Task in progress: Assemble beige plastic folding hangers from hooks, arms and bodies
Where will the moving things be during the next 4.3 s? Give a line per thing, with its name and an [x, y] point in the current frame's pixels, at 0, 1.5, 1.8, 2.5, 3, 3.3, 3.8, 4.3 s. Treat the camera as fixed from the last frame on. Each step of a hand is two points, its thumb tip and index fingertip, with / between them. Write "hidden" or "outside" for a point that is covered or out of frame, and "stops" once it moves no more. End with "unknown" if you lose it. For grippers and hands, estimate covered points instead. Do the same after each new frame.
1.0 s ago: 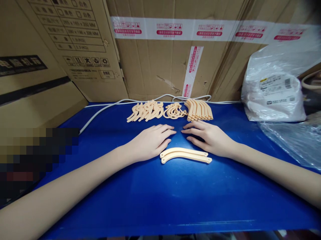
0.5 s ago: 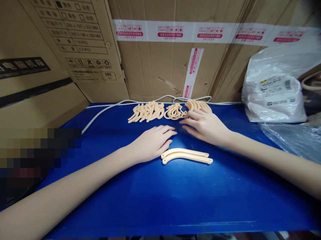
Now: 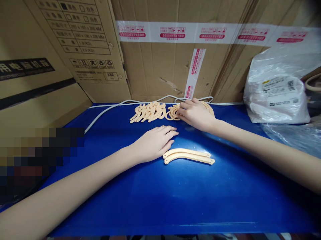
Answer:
beige S-shaped hanger piece: hidden [138, 117] [138, 117] [137, 115] [143, 107] [164, 128] [168, 138] [170, 137]
beige S-shaped hanger piece: hidden hidden hidden hidden [143, 103] [165, 124] [167, 133] [168, 132]
left hand: [173, 141]/[178, 135] [142, 117]/[133, 120] [140, 119]/[134, 120] [139, 118]/[134, 119] [143, 113]/[139, 113] [161, 131]/[157, 132] [162, 140]/[158, 140] [167, 137]/[167, 134]
right hand: [178, 114]/[180, 115] [205, 146]/[204, 147] [205, 146]/[204, 148] [205, 146]/[203, 147] [205, 146]/[203, 146] [205, 145]/[202, 146] [204, 144]/[201, 144] [192, 146]/[185, 143]

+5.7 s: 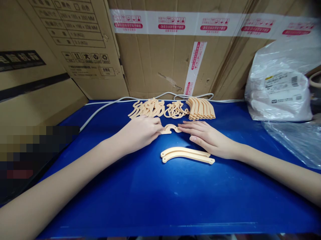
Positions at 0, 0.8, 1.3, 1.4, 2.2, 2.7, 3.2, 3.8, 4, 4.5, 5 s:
beige plastic hanger hook: [192, 135] [192, 135] [192, 134] [192, 134] [198, 129] [183, 120] [185, 119] [189, 116] [192, 115] [192, 117] [194, 117]
long beige hanger arm: [188, 155] [188, 155] [188, 155] [188, 155] [188, 152] [189, 153] [197, 160] [159, 137] [159, 142] [165, 142] [165, 142]
left hand: [161, 132]/[162, 133] [164, 132]/[166, 132] [177, 154]/[173, 146] [178, 156]/[174, 149] [177, 154]/[176, 153] [178, 153]/[175, 153] [183, 149]/[178, 148] [170, 113]/[169, 123] [176, 125]/[171, 137] [178, 150]/[168, 146] [176, 144]/[175, 137]
right hand: [190, 140]/[177, 130] [198, 126]/[189, 122] [199, 129]/[191, 126] [200, 129]/[190, 127] [197, 125]/[194, 126] [185, 129]/[185, 132] [187, 124]/[188, 132] [191, 123]/[190, 125] [190, 125]/[190, 127] [188, 129]/[190, 125] [188, 128]/[191, 127]

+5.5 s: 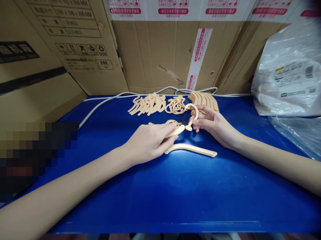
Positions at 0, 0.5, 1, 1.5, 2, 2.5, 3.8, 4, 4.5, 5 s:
long beige hanger arm: [168, 135] [171, 135] [173, 137] [174, 137] [175, 137] [175, 136] [166, 136] stops
left hand: [175, 138]/[175, 137] [177, 138]/[178, 134] [178, 139]/[181, 133] [179, 140]/[182, 135] [180, 139]/[182, 134] [180, 139]/[183, 133] [177, 139]/[178, 134] [177, 139]/[178, 135] [178, 140]/[182, 132] [177, 140]/[180, 134]

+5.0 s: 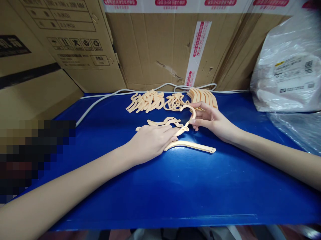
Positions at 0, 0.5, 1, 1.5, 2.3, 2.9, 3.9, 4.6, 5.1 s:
beige plastic hanger hook: [194, 111] [194, 112] [194, 112] [192, 115] [167, 103] [166, 104] [175, 113] [177, 111] [179, 112]
long beige hanger arm: [165, 134] [164, 134] [165, 134] [160, 135] [148, 139] [147, 138] [148, 145] [151, 146] [153, 145]
long beige hanger arm: [191, 145] [191, 145] [191, 145] [191, 145] [190, 138] [189, 135] [190, 134] [191, 136] [191, 138]
left hand: [176, 137]/[179, 131] [175, 137]/[179, 131] [176, 137]/[179, 132] [177, 137]/[179, 134] [170, 121]/[166, 125] [169, 118]/[167, 122] [175, 127]/[176, 130] [176, 130]/[174, 131] [178, 133]/[174, 134]
right hand: [189, 122]/[188, 108] [189, 123]/[187, 108] [189, 123]/[188, 111] [187, 128]/[187, 112] [184, 142]/[181, 140] [185, 137]/[184, 138] [184, 137]/[185, 135] [185, 138]/[187, 137] [184, 141]/[189, 140]

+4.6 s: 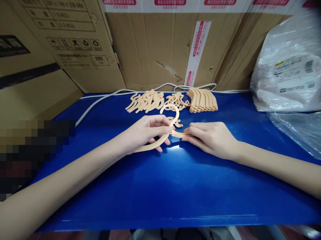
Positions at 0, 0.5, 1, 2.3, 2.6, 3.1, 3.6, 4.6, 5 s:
beige plastic hanger hook: [177, 111] [178, 112] [182, 114] [182, 115] [182, 115] [183, 117] [179, 117] [181, 112] [187, 112]
long beige hanger arm: [150, 146] [152, 145] [152, 142] [152, 142] [152, 142] [148, 140] [147, 140] [175, 145] [179, 145]
long beige hanger arm: [191, 136] [191, 139] [192, 140] [191, 137] [191, 137] [193, 132] [192, 118] [188, 109] [190, 109]
left hand: [175, 131]/[173, 131] [177, 133]/[173, 134] [177, 132]/[177, 136] [174, 133]/[174, 143] [173, 133]/[174, 143] [174, 139]/[166, 143] [175, 135]/[169, 140] [178, 148]/[176, 145] [178, 147]/[178, 144]
right hand: [185, 139]/[186, 137] [183, 141]/[189, 140] [184, 142]/[194, 143] [184, 141]/[195, 143] [184, 141]/[195, 143] [182, 139]/[189, 135] [188, 138]/[186, 135] [189, 122]/[189, 123] [195, 119]/[195, 118]

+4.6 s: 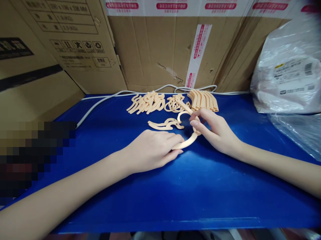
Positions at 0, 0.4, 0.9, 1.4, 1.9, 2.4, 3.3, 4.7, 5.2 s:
beige plastic hanger hook: [183, 113] [189, 114] [191, 117] [190, 120] [189, 122] [190, 120] [193, 116] stops
long beige hanger arm: [177, 146] [181, 146] [191, 137] [191, 137] [189, 135] [188, 135] [188, 132] [192, 133] [192, 135]
long beige hanger arm: [190, 111] [192, 110] [192, 113] [194, 117] [193, 120] [188, 119] [196, 112] [201, 109] [199, 111]
beige S-shaped hanger piece: [168, 126] [168, 126] [168, 126] [173, 125] [172, 127] [170, 128] [169, 123] [171, 130] [171, 134]
left hand: [180, 149]/[178, 146] [180, 149]/[180, 146] [179, 142]/[181, 130] [174, 136]/[175, 125] [167, 132]/[169, 130] [165, 133]/[170, 128] [163, 125]/[169, 122] [174, 132]/[169, 137] [174, 139]/[167, 135]
right hand: [191, 123]/[191, 124] [196, 120]/[197, 119] [196, 117]/[201, 115] [195, 119]/[198, 117] [193, 120]/[193, 117] [183, 138]/[184, 132] [187, 135]/[188, 135] [187, 137]/[182, 131] [187, 139]/[187, 136]

